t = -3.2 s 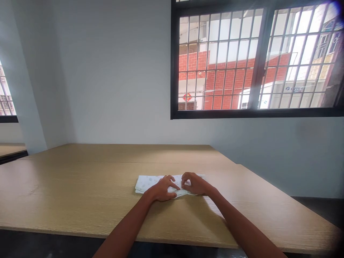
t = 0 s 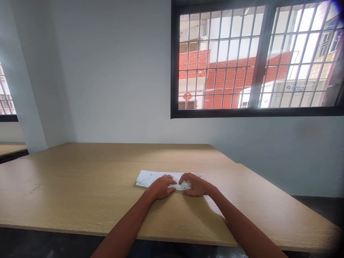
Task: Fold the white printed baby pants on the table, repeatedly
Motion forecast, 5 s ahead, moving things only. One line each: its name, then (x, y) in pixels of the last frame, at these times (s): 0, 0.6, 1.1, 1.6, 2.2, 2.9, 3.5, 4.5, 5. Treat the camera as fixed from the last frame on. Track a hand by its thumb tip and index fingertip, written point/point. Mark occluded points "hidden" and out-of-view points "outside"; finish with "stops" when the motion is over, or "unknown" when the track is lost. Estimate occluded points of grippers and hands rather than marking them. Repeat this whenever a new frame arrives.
white printed baby pants: (173, 180) (173, 181) (174, 182) (174, 182) (175, 183) (174, 183) (173, 185) (169, 185) (172, 203)
left hand: (176, 188)/(179, 186) (175, 192)/(176, 185) (171, 183)/(176, 180) (173, 183)/(178, 183) (173, 187)/(176, 187) (171, 186)/(175, 186) (175, 190)/(171, 193) (153, 187)/(154, 178) (147, 186)/(150, 182)
right hand: (186, 192)/(180, 184) (183, 184)/(180, 183) (185, 188)/(181, 185) (183, 183)/(181, 185) (186, 186)/(181, 187) (185, 184)/(181, 186) (181, 189)/(185, 188) (182, 186)/(181, 177) unknown

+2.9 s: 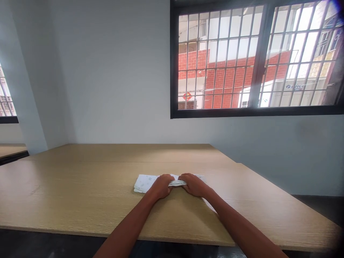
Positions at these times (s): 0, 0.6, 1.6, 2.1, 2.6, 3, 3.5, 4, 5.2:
white printed baby pants: (174, 183) (173, 185) (169, 185) (172, 203) (167, 205) (167, 199) (169, 193) (166, 183) (165, 177)
left hand: (171, 186)/(175, 186) (174, 190)/(171, 193) (153, 187)/(154, 179) (147, 186)/(150, 182) (158, 184)/(164, 182) (157, 180)/(161, 179) (166, 186)/(167, 173) (162, 178)/(168, 171) (158, 185)/(164, 183)
right hand: (185, 184)/(181, 186) (181, 189)/(185, 188) (182, 186)/(181, 177) unknown

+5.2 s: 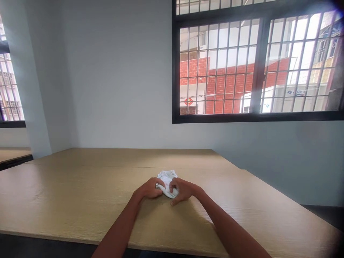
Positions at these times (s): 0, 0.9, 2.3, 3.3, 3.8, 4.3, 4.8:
white printed baby pants: (167, 183) (169, 187) (164, 190) (166, 188) (164, 189) (164, 192) (162, 193)
left hand: (160, 192)/(166, 189) (164, 184)/(163, 177) (166, 190)/(165, 186) (163, 186)/(164, 184) (161, 181)/(157, 186) (163, 186)/(154, 185) (162, 186)/(155, 186)
right hand: (175, 205)/(172, 193) (177, 181)/(173, 181) (168, 187)/(170, 190) (172, 189)/(174, 191) (166, 191)/(170, 192) (163, 196)/(174, 198) (166, 207)/(171, 196)

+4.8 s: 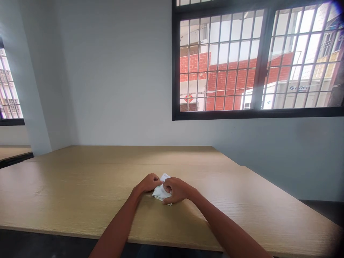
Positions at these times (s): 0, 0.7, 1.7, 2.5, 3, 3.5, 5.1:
white printed baby pants: (162, 189) (169, 185) (168, 181) (168, 201) (173, 203) (184, 208) (173, 203)
left hand: (162, 182)/(155, 183) (163, 188)/(163, 183) (162, 180)/(162, 180) (164, 219)/(165, 211) unknown
right hand: (165, 203)/(171, 193) (186, 177)/(179, 177) (164, 190)/(165, 192) (169, 221)/(171, 223) unknown

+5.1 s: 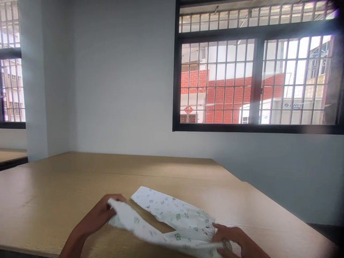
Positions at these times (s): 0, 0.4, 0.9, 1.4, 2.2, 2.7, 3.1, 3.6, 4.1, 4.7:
white printed baby pants: (172, 221) (173, 207) (173, 204) (174, 202) (179, 210) (173, 206) (174, 208) (170, 236) (160, 222) (159, 219)
left hand: (123, 205)/(125, 207) (144, 190)/(144, 190) (142, 193)/(138, 195) (176, 205)/(178, 197) (155, 201)/(155, 191) (174, 209)/(176, 197) (150, 199)/(149, 190) (144, 195)/(146, 194) (150, 199)/(154, 198) (152, 198)/(153, 192)
right hand: (216, 232)/(209, 227) (200, 198)/(200, 202) (200, 198)/(200, 196) (169, 195)/(168, 187) (209, 241)/(201, 212) (170, 212)/(173, 197) (199, 235)/(196, 210) unknown

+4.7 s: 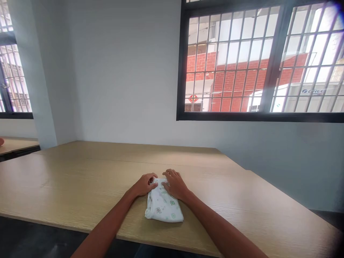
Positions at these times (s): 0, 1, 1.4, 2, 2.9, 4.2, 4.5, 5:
white printed baby pants: (164, 203) (159, 190) (162, 196) (169, 211) (180, 223) (174, 214) stops
left hand: (157, 184)/(158, 178) (162, 210)/(166, 195) (157, 213)/(161, 193) (164, 241)/(167, 206) (175, 237)/(173, 226) (179, 224)/(182, 203) (182, 228)/(186, 202) (171, 236)/(170, 202)
right hand: (164, 182)/(161, 176) (164, 209)/(161, 191) (167, 218)/(165, 195) (179, 244)/(173, 206) unknown

